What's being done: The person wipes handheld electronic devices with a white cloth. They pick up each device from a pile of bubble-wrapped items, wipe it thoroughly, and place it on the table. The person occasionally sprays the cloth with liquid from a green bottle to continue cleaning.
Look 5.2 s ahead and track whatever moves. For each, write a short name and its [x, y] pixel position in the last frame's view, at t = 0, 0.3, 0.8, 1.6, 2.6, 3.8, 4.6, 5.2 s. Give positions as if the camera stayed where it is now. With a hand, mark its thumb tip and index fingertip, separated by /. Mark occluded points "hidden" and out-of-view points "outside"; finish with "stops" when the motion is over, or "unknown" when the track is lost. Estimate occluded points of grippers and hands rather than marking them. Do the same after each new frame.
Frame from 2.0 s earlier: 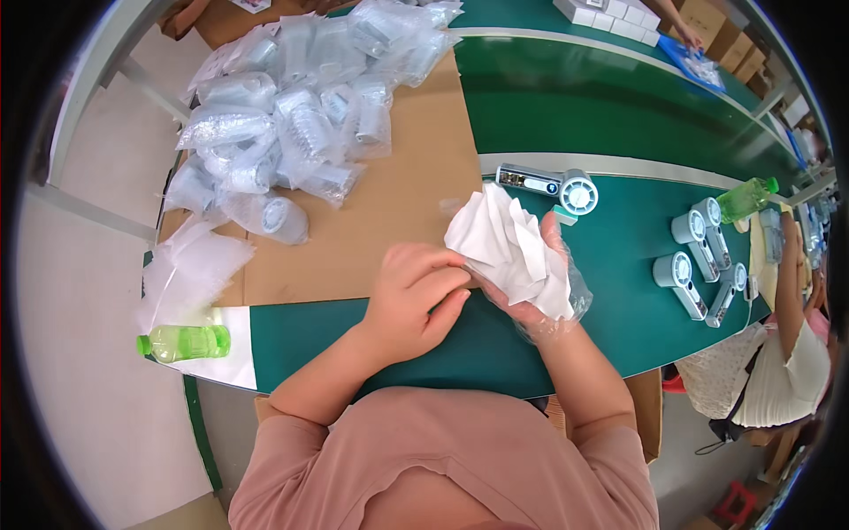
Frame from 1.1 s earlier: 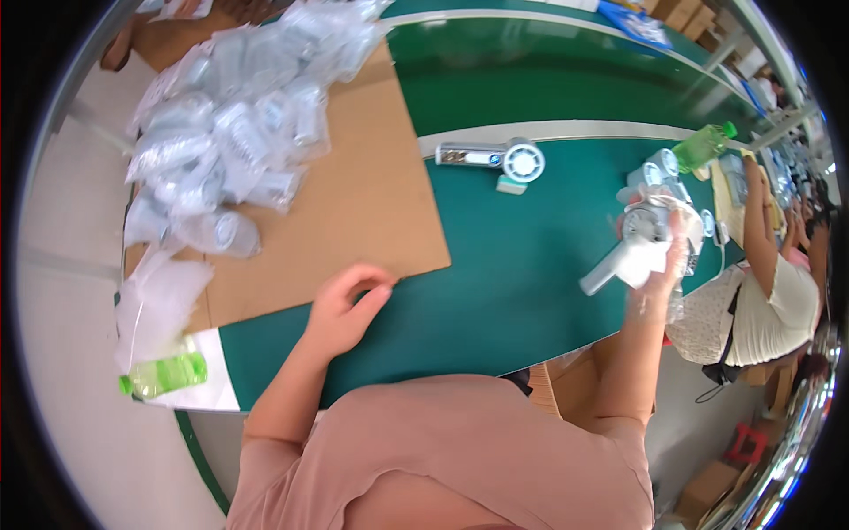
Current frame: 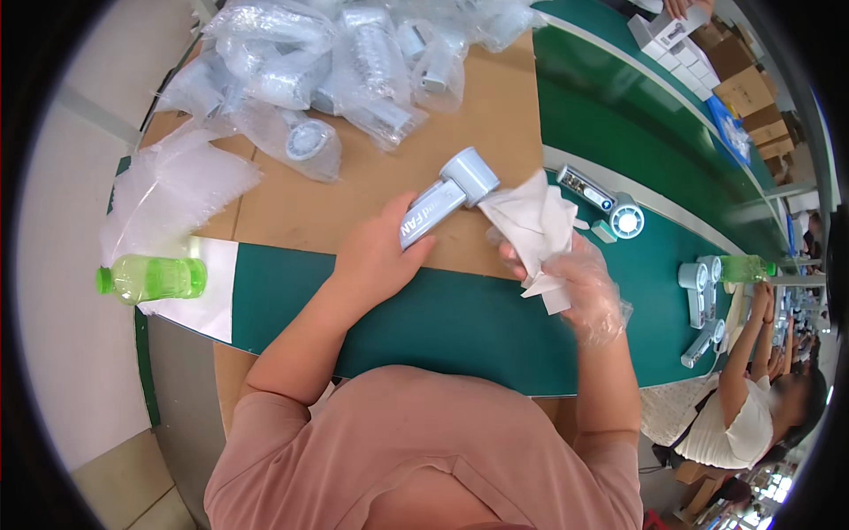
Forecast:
white cloth: [535, 232] [537, 253] [479, 164] [525, 227] [536, 235] [514, 242] stops
light blue handheld fan: [447, 196] [453, 200] [435, 213] [489, 205] [604, 183] [571, 179] [574, 178] [573, 192]
bubble wrap bag: hidden hidden hidden hidden [200, 177] [190, 164] [205, 136] [268, 22]
left hand: [429, 242]/[414, 198] [431, 245]/[422, 200] [427, 256]/[413, 191] [456, 252]/[443, 214] [217, 179]/[211, 168] [184, 159]/[184, 160] [187, 144]/[185, 135] [237, 24]/[238, 32]
right hand: [546, 263]/[524, 221] [552, 253]/[559, 248] [526, 222]/[515, 176] [547, 179]/[517, 164] [534, 221]/[543, 205] [524, 213]/[525, 199] [524, 218]/[528, 201] [516, 223]/[526, 200]

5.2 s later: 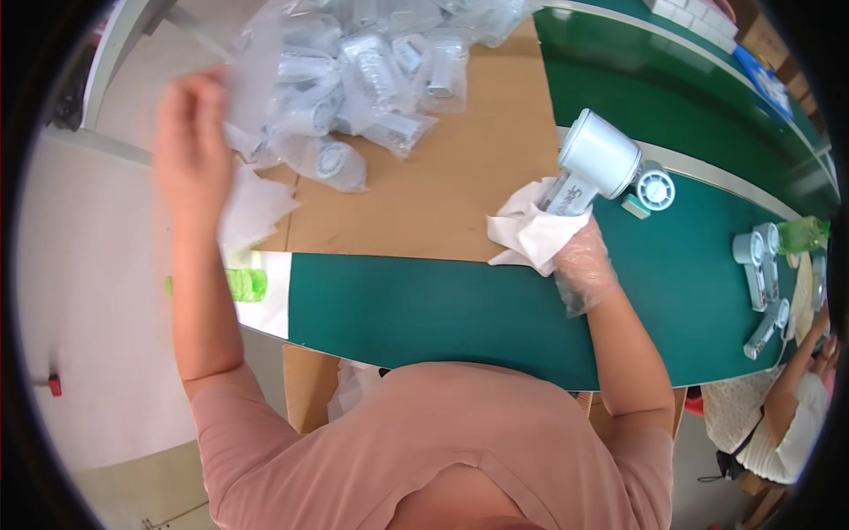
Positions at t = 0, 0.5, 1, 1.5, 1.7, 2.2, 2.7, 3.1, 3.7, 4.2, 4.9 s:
white cloth: [535, 228] [528, 228] [508, 281] [510, 261] [512, 261] [508, 263] [507, 265] [510, 262] [531, 260] [509, 289] [750, 315]
light blue handheld fan: [588, 167] [557, 182] [475, 219] [499, 182] [496, 186] [500, 186] [490, 198] [501, 200] [520, 166] [524, 235] [471, 90]
bubble wrap bag: [252, 86] [417, 158] [410, 164] [437, 104] [443, 91] [469, 144] [465, 140] [469, 139] [511, 137] [500, 228] [468, 91]
left hand: [227, 96]/[232, 100] [458, 218]/[447, 209] [443, 198]/[443, 202] [488, 205]/[491, 198] [450, 184]/[447, 165] [481, 215]/[488, 211] [473, 176]/[467, 163] [494, 215]/[497, 204] [511, 219]/[507, 205] [489, 209]/[494, 221] [405, 74]/[407, 66]
right hand: [528, 208]/[542, 184] [527, 214]/[539, 176] [513, 243]/[506, 234] [522, 229]/[515, 238] [529, 217]/[510, 222] [522, 220]/[510, 213] [506, 246]/[509, 216] [515, 240]/[513, 212] [550, 199]/[520, 199] [517, 311]/[504, 281] [780, 324]/[781, 294]

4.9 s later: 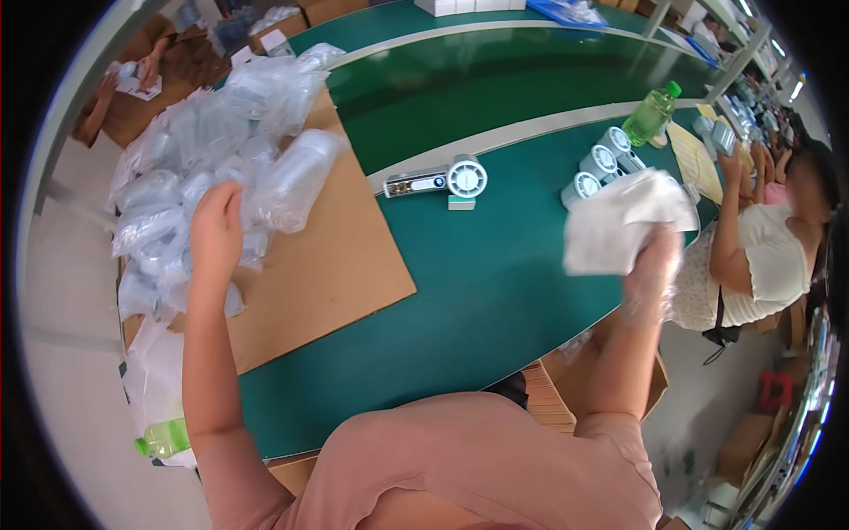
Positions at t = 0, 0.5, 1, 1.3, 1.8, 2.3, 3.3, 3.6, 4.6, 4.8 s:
white cloth: [624, 221] [569, 186] [353, 255] [327, 280] [382, 252] [367, 249] [357, 261] [372, 259] [269, 278] [285, 248]
light blue handheld fan: [581, 192] [577, 187] [317, 290] [274, 299] [270, 302] [246, 288] [246, 288] [246, 288] [291, 313] [295, 300]
left hand: [234, 195]/[234, 187] [279, 285]/[278, 283] [333, 315]/[301, 280] [289, 321]/[272, 293] [272, 314]/[275, 292] [358, 314]/[350, 294] [351, 200]/[348, 196] [248, 280]/[237, 267] [317, 336]/[291, 319] [313, 333]/[287, 319]
right hand: [658, 207]/[646, 183] [568, 193]/[577, 167] [364, 217]/[367, 206] [358, 278]/[341, 257] [400, 206]/[390, 209] [391, 213]/[386, 202] [368, 220]/[350, 221] [386, 206]/[363, 214] [281, 273]/[280, 251] [301, 240]/[302, 240]

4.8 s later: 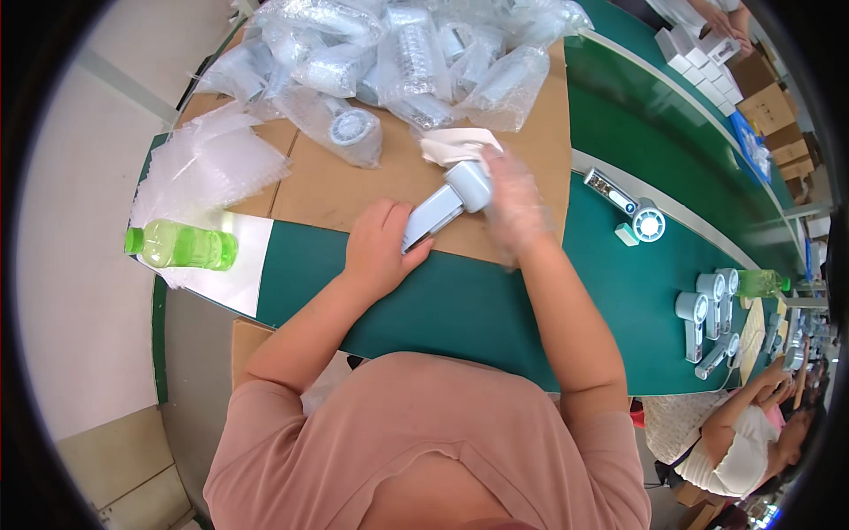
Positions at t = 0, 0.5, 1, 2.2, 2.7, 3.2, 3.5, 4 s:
white cloth: [459, 144] [559, 245] [526, 258] [540, 244] [530, 227] [499, 246] [508, 245] [517, 245]
light blue handheld fan: [448, 203] [520, 224] [554, 196] [585, 197] [520, 189] [466, 206] [481, 174] [514, 179]
bubble wrap bag: hidden [228, 162] [228, 162] [228, 117] [405, 123] [402, 131] [470, 112] [507, 95]
left hand: [427, 242]/[413, 211] [469, 235]/[508, 276] [369, 232]/[375, 225] [258, 126]/[262, 122] [448, 191]/[444, 184] [442, 173]/[439, 178] [495, 215]/[502, 208] [481, 177]/[492, 165]
right hand: [488, 152]/[477, 150] [545, 220]/[531, 208] [503, 240]/[507, 219] [524, 234]/[529, 215] [520, 227]/[533, 188] [491, 242]/[488, 237] [495, 231]/[487, 225] [521, 224]/[507, 216]

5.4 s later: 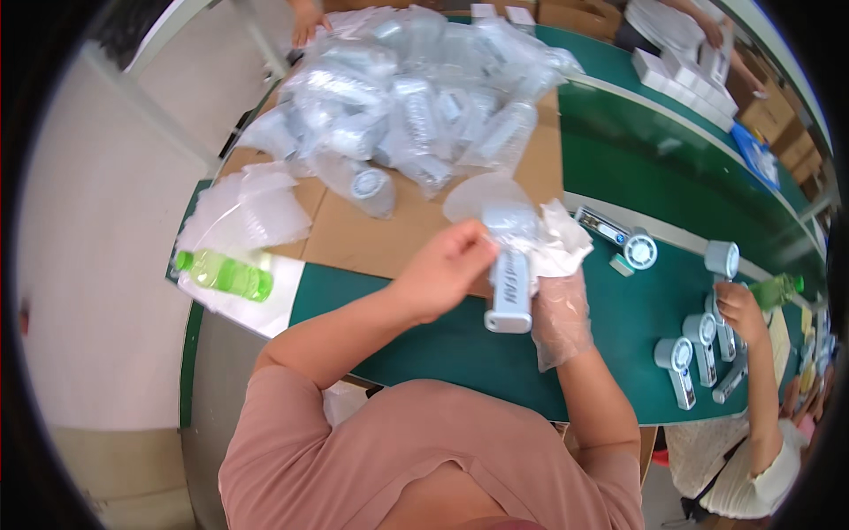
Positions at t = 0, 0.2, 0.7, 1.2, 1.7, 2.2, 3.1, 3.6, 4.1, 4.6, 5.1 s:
white cloth: [560, 241] [562, 244] [537, 252] [585, 279] [572, 241] [559, 232] [570, 235] [569, 233] [572, 247] [586, 258] [753, 356]
light blue handheld fan: [509, 262] [518, 271] [502, 289] [294, 112] hidden hidden hidden hidden hidden hidden hidden
bubble wrap bag: [494, 215] [490, 227] [499, 290] [290, 114] hidden hidden hidden hidden hidden hidden hidden
green plastic bottle: [225, 274] [225, 274] [225, 274] [225, 274] [225, 274] [228, 256] [502, 300] [518, 305] [285, 249] [231, 276] [231, 276]
left hand: [493, 243]/[495, 255] [498, 261]/[495, 270] [468, 273]/[445, 294] [278, 67]/[277, 76] [250, 210]/[229, 200] [255, 258]/[228, 263] [478, 281]/[505, 313] [514, 310]/[523, 318] [325, 278]/[297, 255] [211, 285]/[187, 291] [465, 273]/[461, 222]
right hand: [536, 245]/[534, 237] [526, 255]/[537, 240] [532, 276]/[539, 248] [615, 256]/[561, 245] [622, 236]/[557, 209] [614, 228]/[554, 194] [573, 229]/[546, 231] [596, 224]/[561, 223] [604, 230]/[571, 214] [616, 249]/[584, 229] [752, 363]/[754, 331]

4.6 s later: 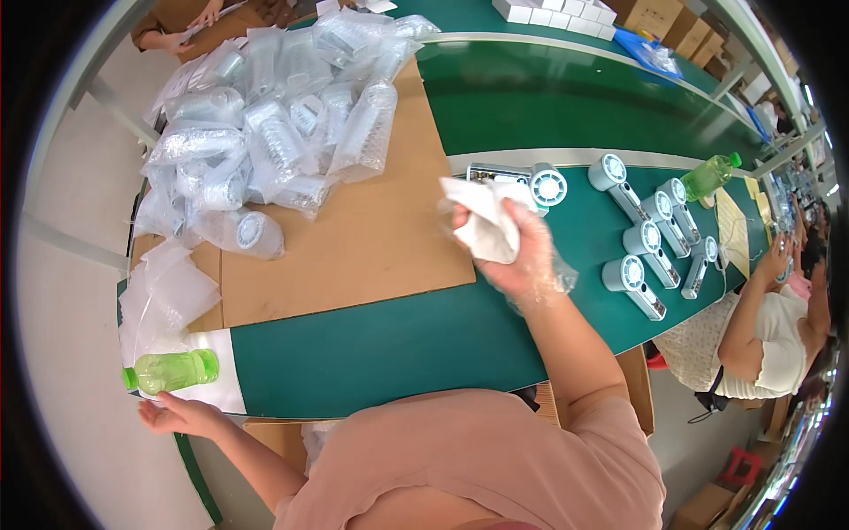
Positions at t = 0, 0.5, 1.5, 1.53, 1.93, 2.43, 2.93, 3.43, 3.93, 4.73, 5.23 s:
white cloth: [487, 219] [712, 255] [461, 201] [459, 196] [444, 215] [457, 203] [386, 230] [404, 201] [388, 224] [397, 232] [396, 229]
light blue handheld fan: [631, 285] [631, 285] [406, 253] [408, 250] [369, 219] [389, 233] [379, 266] [400, 244] [421, 209] [443, 158] [438, 155]
bubble wrap bag: hidden hidden hidden hidden [181, 286] [181, 286] [181, 286] [181, 286] [181, 286] [181, 286] [163, 275]
left hand: [160, 389]/[145, 403] [367, 283]/[341, 236] [414, 314]/[426, 290] [405, 310]/[413, 289] [372, 267]/[355, 257] [375, 278]/[356, 254] [377, 282]/[362, 250] [385, 281]/[366, 254] [404, 269]/[375, 241] [207, 316]/[208, 315] [179, 275]/[189, 283]
right hand: [516, 197]/[475, 189] [713, 260]/[703, 225] [486, 189]/[442, 187] [487, 183]/[440, 180] [462, 199]/[444, 193] [486, 172]/[470, 171] [435, 218]/[421, 173] [415, 189]/[400, 190] [405, 213]/[393, 208] [394, 232]/[394, 215] [390, 233]/[400, 199]

